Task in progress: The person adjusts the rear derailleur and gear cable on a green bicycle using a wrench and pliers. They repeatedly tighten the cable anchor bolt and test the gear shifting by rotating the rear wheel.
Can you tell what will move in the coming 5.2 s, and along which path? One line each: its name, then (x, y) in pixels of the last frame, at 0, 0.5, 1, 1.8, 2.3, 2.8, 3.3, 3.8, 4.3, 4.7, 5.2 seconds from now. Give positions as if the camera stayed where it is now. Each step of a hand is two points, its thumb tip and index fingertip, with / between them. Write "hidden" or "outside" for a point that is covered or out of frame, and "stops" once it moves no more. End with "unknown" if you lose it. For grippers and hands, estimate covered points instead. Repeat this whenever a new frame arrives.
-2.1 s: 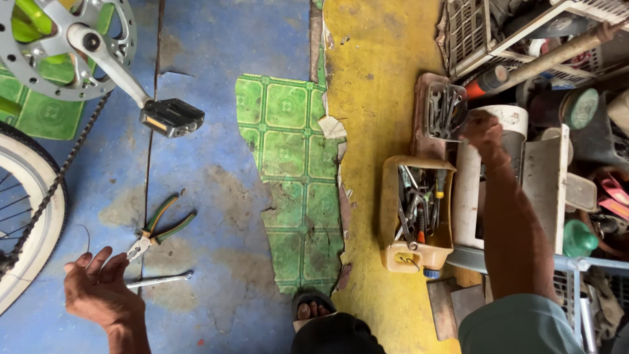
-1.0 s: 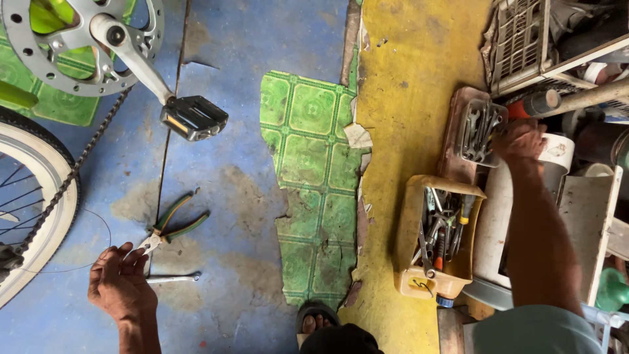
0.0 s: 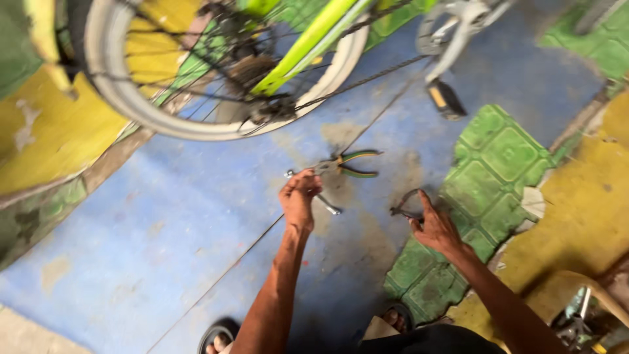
dark metal cable cutters: (406, 204) (397, 203) (342, 169) (332, 162) (330, 167) (326, 169) (321, 178) (320, 171) (312, 181) stops
left hand: (305, 175)/(311, 172) (308, 181)/(310, 176) (310, 171)/(313, 167) (309, 169)/(311, 171) (302, 172)/(306, 173) (302, 175)/(306, 175) (308, 182)/(309, 186) (305, 186)/(305, 189) stops
right hand: (410, 220)/(424, 188) (399, 209)/(406, 203) (343, 183)/(343, 181) (327, 169)/(335, 168) (324, 178)/(335, 179) (323, 179)/(330, 175) (317, 189)/(320, 179) (320, 181)/(324, 172) (318, 186)/(317, 181) (315, 188)/(312, 183) (332, 191)/(329, 184)

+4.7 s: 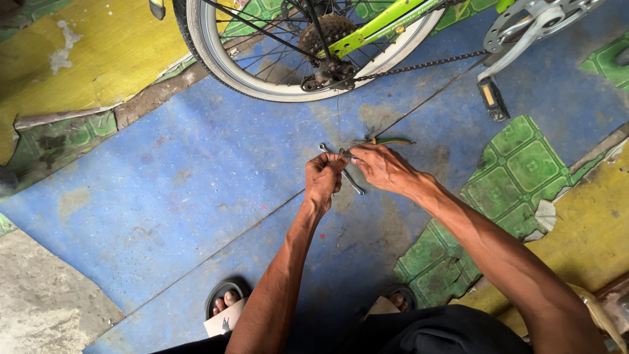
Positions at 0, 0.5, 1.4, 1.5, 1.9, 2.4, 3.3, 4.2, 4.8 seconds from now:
dark metal cable cutters: (351, 154) (350, 155) (349, 155) (349, 156) (348, 154) (347, 156) (354, 142) (366, 156) (437, 182)
left hand: (343, 160)/(342, 162) (344, 161)/(343, 163) (345, 162)/(343, 163) (345, 162)/(343, 163) (347, 163)/(344, 164) (346, 166)/(345, 168) (350, 178)/(351, 180) (343, 152)/(347, 148) (351, 155)/(357, 157)
right hand: (356, 161)/(354, 156) (369, 168)/(367, 161) (362, 163)/(364, 162) (363, 162)/(363, 160) (358, 161)/(361, 157) (358, 159)/(361, 159) (340, 152)/(343, 154) (352, 164)/(351, 163) (433, 180)/(422, 182)

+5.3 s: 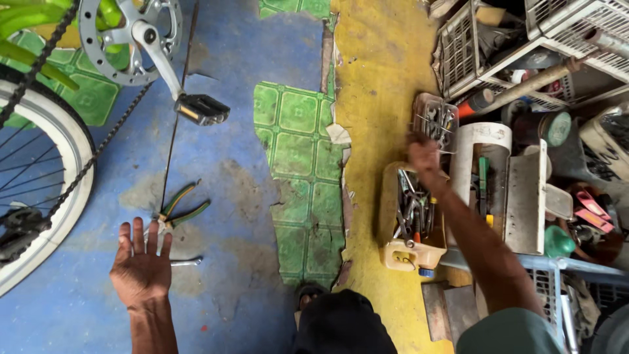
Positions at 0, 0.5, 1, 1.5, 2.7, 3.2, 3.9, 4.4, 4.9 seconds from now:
dark metal cable cutters: (351, 159) (451, 119) hidden hidden hidden hidden hidden hidden hidden
left hand: (120, 237)/(126, 223) (140, 237)/(145, 223) (146, 241)/(148, 227) (149, 231)/(155, 221) (105, 256)/(109, 243) (61, 269)/(62, 254) (41, 280)/(40, 263) (35, 275)/(31, 260) (38, 281)/outside
right hand: (414, 132)/(410, 127) (442, 124)/(455, 114) (429, 122)/(430, 110) (453, 114)/(458, 115) unknown

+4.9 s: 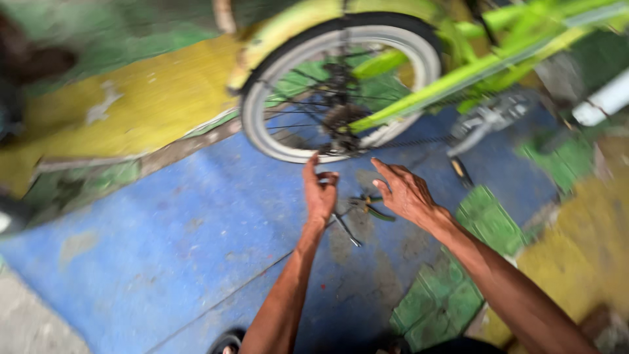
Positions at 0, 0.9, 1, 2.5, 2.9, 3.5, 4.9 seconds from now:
left hand: (335, 175)/(317, 151) (332, 158)/(319, 146) (328, 158)/(316, 149) outside (495, 342)/(522, 332) (347, 190)/(344, 185) (342, 142)/(335, 126)
right hand: (379, 184)/(378, 159) (553, 316)/(565, 318) (590, 331)/(609, 342) outside outside (534, 322)/(532, 323) (361, 162)/(358, 152)

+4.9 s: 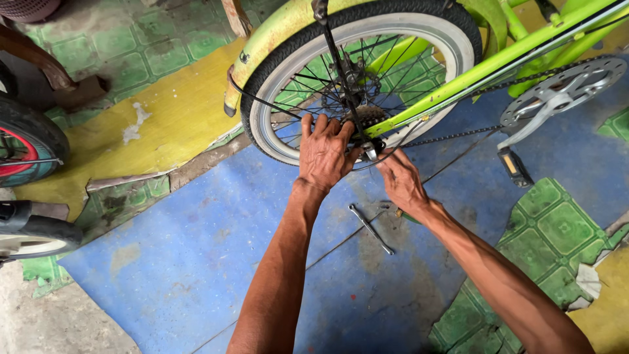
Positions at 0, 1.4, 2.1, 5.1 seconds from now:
shiny offset ring wrench: (374, 155) (444, 173) (400, 181) (425, 257)
left hand: (358, 150)/(347, 133) (362, 153)/(352, 129) (355, 153)/(349, 130) (466, 207)/(464, 199)
right hand: (384, 167)/(379, 157) (395, 164)/(392, 161) (409, 189)/(408, 186) outside

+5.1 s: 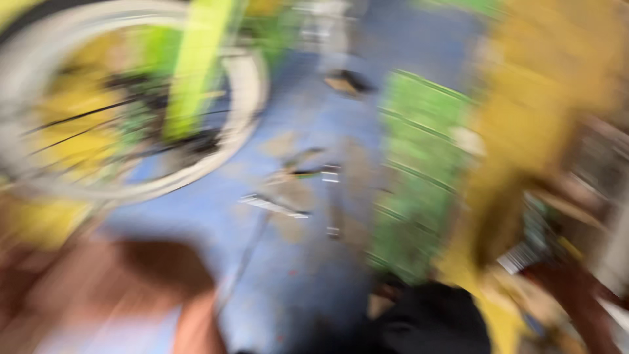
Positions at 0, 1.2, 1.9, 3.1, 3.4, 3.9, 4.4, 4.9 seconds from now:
long dull combination wrench: (519, 258) (250, 127) (246, 133) (234, 118) (223, 129) (248, 129) (241, 132) (241, 126)
left hand: (89, 222)/(30, 232) (187, 157)/(165, 149) (185, 154)/(164, 148) (187, 158)/(166, 149) (188, 158)/(165, 147) (192, 158)/(166, 148) (189, 155)/(165, 146) (184, 158)/(165, 147)
right hand: (507, 257)/(506, 253) (278, 124)/(274, 124) (261, 131)/(258, 133) (247, 111)/(252, 107) (239, 118)/(252, 122) (270, 121)/(272, 126) (251, 128)/(253, 132) (254, 120)/(257, 119)

